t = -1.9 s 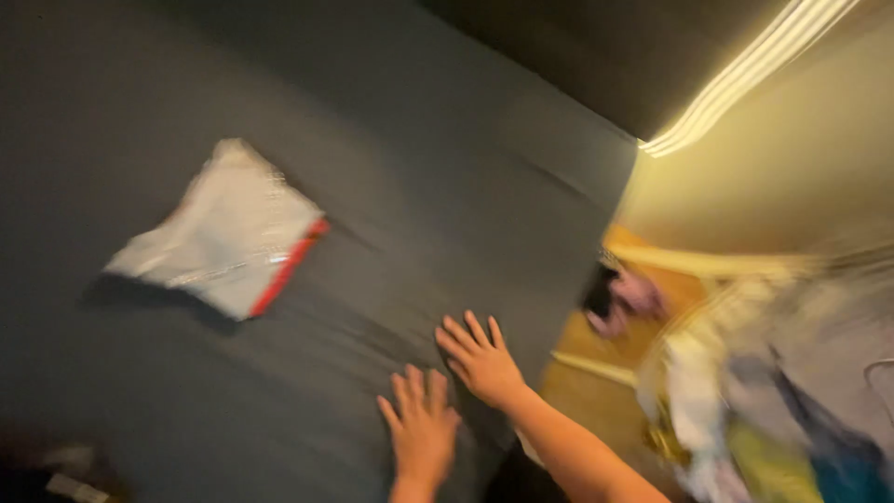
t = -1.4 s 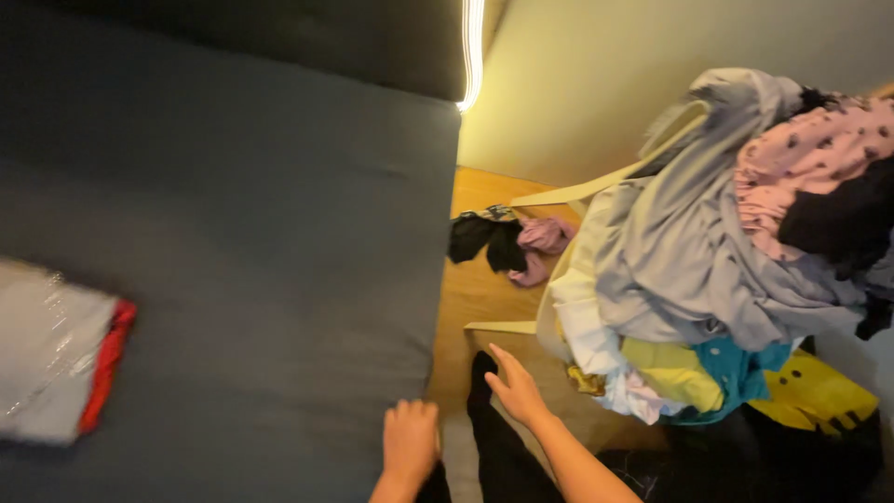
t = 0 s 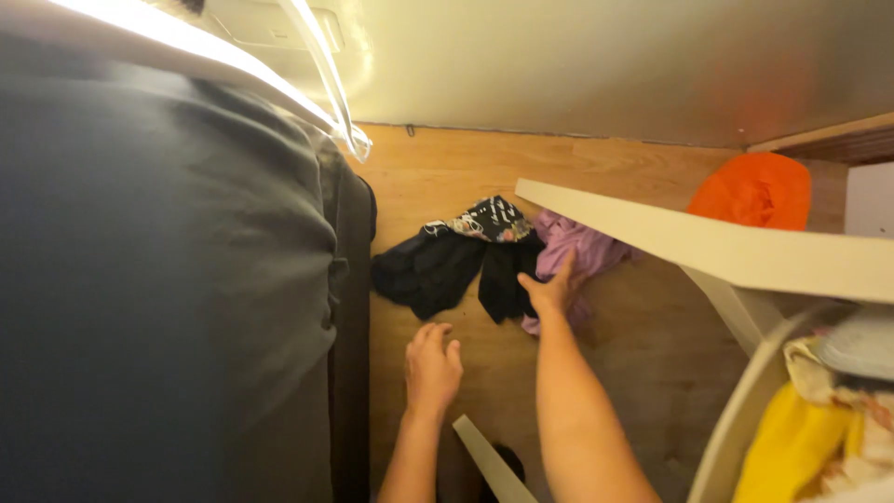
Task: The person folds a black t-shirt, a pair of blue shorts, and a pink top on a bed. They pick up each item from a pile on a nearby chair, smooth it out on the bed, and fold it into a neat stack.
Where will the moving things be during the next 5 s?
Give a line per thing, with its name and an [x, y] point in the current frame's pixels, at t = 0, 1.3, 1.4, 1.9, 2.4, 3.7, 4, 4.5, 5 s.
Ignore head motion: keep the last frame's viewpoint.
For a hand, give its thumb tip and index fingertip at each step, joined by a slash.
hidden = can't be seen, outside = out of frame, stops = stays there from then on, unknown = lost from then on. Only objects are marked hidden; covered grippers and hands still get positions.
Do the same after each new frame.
black t-shirt with floral print: [454, 258] [395, 326] [416, 335] [468, 431] [378, 449] outside outside outside outside
lilac-pink garment: [576, 251] outside outside hidden hidden hidden hidden hidden hidden
left hand: [457, 345]/[452, 329] outside unknown
right hand: [522, 271]/[576, 246] outside outside unknown

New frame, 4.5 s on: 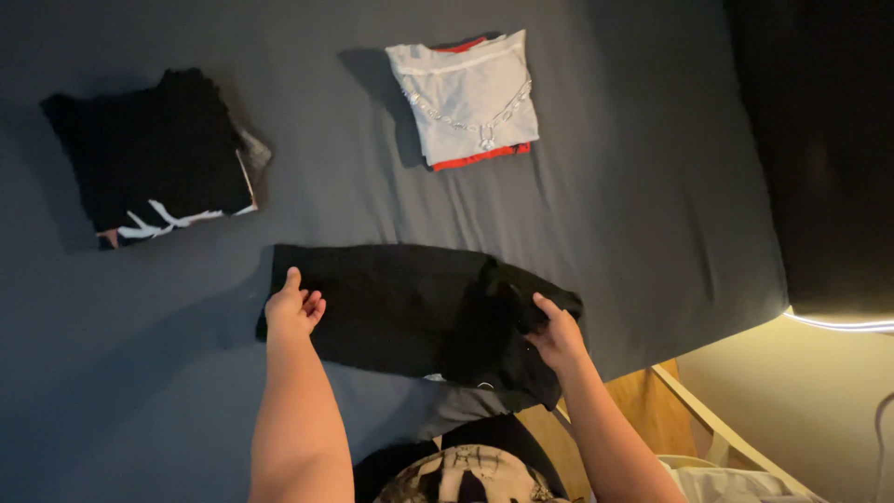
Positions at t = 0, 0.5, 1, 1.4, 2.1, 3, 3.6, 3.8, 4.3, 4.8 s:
black t-shirt with floral print: [422, 314] [447, 300] [395, 206] [343, 280] [382, 330] [382, 337] [391, 327] [385, 328] [387, 337] [379, 349]
left hand: [294, 271]/[302, 290] [220, 259]/[187, 251] outside [113, 396]/[95, 393] [229, 458]/[232, 445] [261, 294]/[264, 267] [264, 263]/[260, 261] [240, 255]/[226, 257] [241, 313]/[207, 325] [199, 323]/[177, 344]
right hand: [534, 291]/[536, 299] [685, 290]/[680, 283] [879, 266]/[863, 258] [584, 336]/[608, 331] [530, 395]/[541, 383] [512, 274]/[516, 253] [513, 264]/[528, 258] [524, 260]/[542, 248] [544, 278]/[554, 278] [574, 270]/[576, 270]

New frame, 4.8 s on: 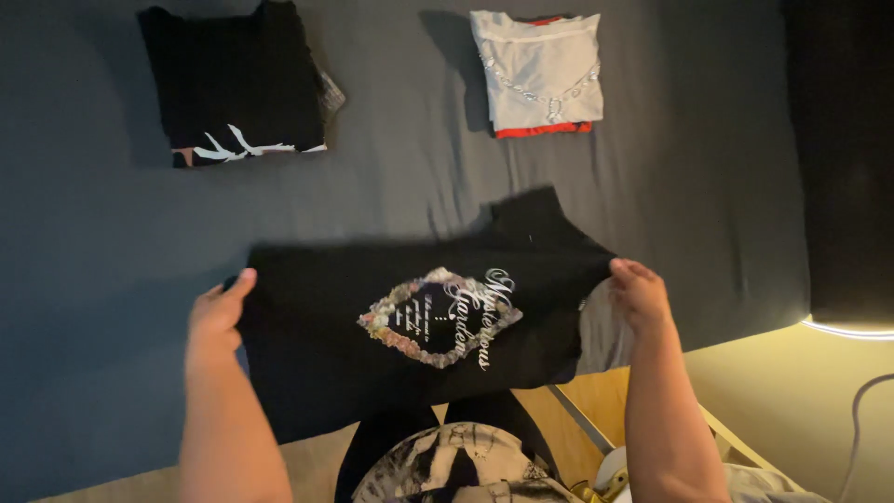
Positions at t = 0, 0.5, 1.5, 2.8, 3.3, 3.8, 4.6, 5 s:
black t-shirt with floral print: [422, 319] [477, 187] [447, 263] [434, 253] [436, 264] stops
left hand: [257, 273]/[229, 293] [135, 121]/[150, 133] [290, 350]/[276, 352] [305, 294]/[293, 295] [319, 329]/[312, 323] [416, 358]/[422, 332] [438, 344]/[452, 322] [462, 342]/[448, 336]
right hand: [615, 264]/[616, 265] [835, 180]/[868, 177] [609, 338]/[618, 324] [456, 369]/[438, 333] [479, 352]/[476, 318] [548, 312]/[548, 307] [539, 312]/[541, 310] [599, 404]/[603, 420]

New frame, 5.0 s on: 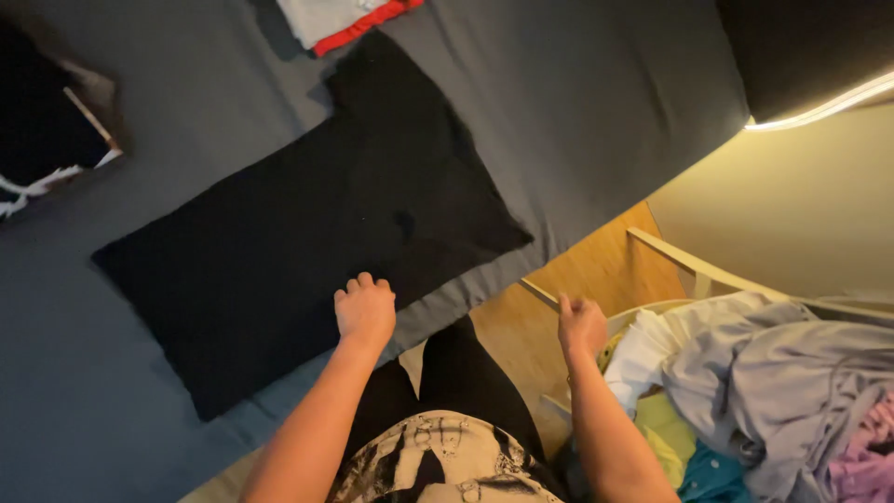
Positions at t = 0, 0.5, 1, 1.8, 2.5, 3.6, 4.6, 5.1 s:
black t-shirt with floral print: [321, 231] [321, 231] [307, 229] [302, 236] [305, 219] [279, 241] [307, 263] [325, 246]
left hand: [393, 295]/[377, 293] [398, 253]/[392, 260] [421, 230]/[399, 241] [402, 260]/[408, 260] [190, 238]/[164, 218] [118, 317]/[124, 300] [350, 292]/[348, 279] [431, 240]/[419, 203]
right hand: [563, 299]/[571, 312] [508, 235]/[505, 227] [458, 196]/[466, 185] [468, 217]/[475, 198] [461, 116]/[470, 108] [472, 127]/[465, 110] [503, 216]/[492, 206] [485, 183]/[476, 166]

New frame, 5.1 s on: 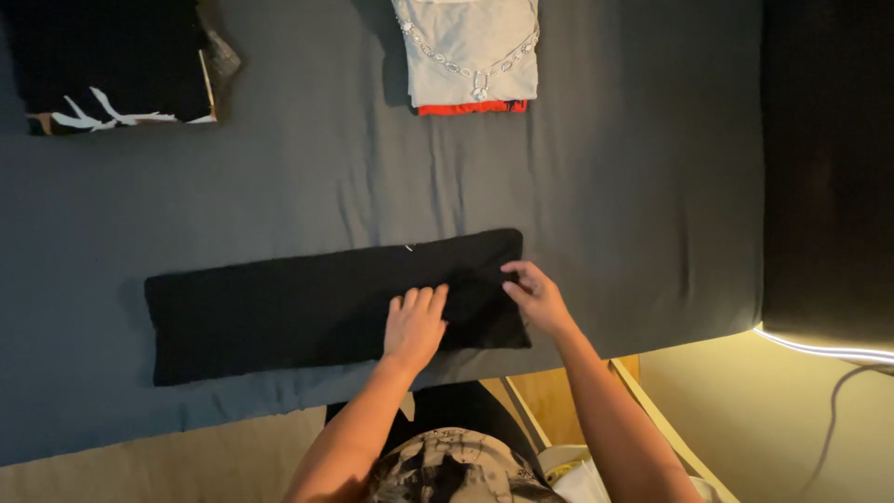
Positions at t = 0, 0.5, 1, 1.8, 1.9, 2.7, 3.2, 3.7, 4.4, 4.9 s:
black t-shirt with floral print: [346, 307] [349, 311] [346, 311] [355, 311] [358, 308] [354, 318] [355, 321] [357, 317] [415, 312] [441, 308]
left hand: [441, 324]/[443, 287] [434, 292]/[440, 258] [446, 304]/[454, 275] [200, 310]/[163, 316] [196, 309]/[167, 317] [198, 297]/[182, 303] [184, 292]/[177, 301] [213, 314]/[180, 313] [319, 394]/[335, 346] [305, 362]/[309, 329]
right hand: [508, 289]/[506, 270] [521, 254]/[531, 250] [514, 237]/[517, 253] [420, 341]/[423, 314] [408, 346]/[410, 316] [324, 349]/[315, 313] [314, 346]/[310, 309] [285, 330]/[297, 291] [384, 327]/[394, 317] [432, 306]/[437, 291]

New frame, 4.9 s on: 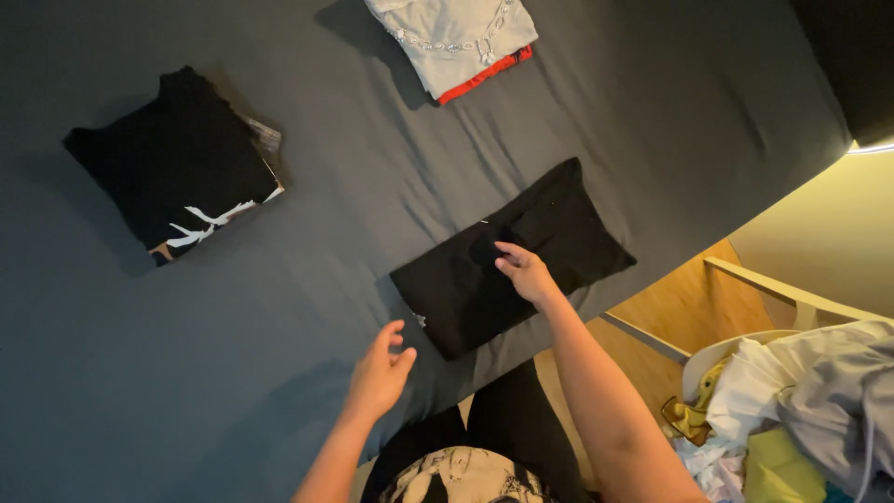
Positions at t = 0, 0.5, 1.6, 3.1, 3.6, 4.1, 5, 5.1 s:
black t-shirt with floral print: [510, 261] [510, 253] [548, 265] [582, 176] [521, 214] [515, 214] outside outside
left hand: [408, 356]/[399, 327] [465, 355]/[468, 325] [492, 325]/[481, 321] [605, 223]/[609, 212] [540, 305]/[529, 290] [505, 244]/[489, 265] [448, 28]/[437, 44] [452, 27]/[439, 40]
right hand: [500, 263]/[498, 247] [510, 260]/[514, 236] [532, 269]/[535, 242] [645, 144]/[606, 171] [592, 219]/[584, 210] [564, 221]/[573, 214] outside outside

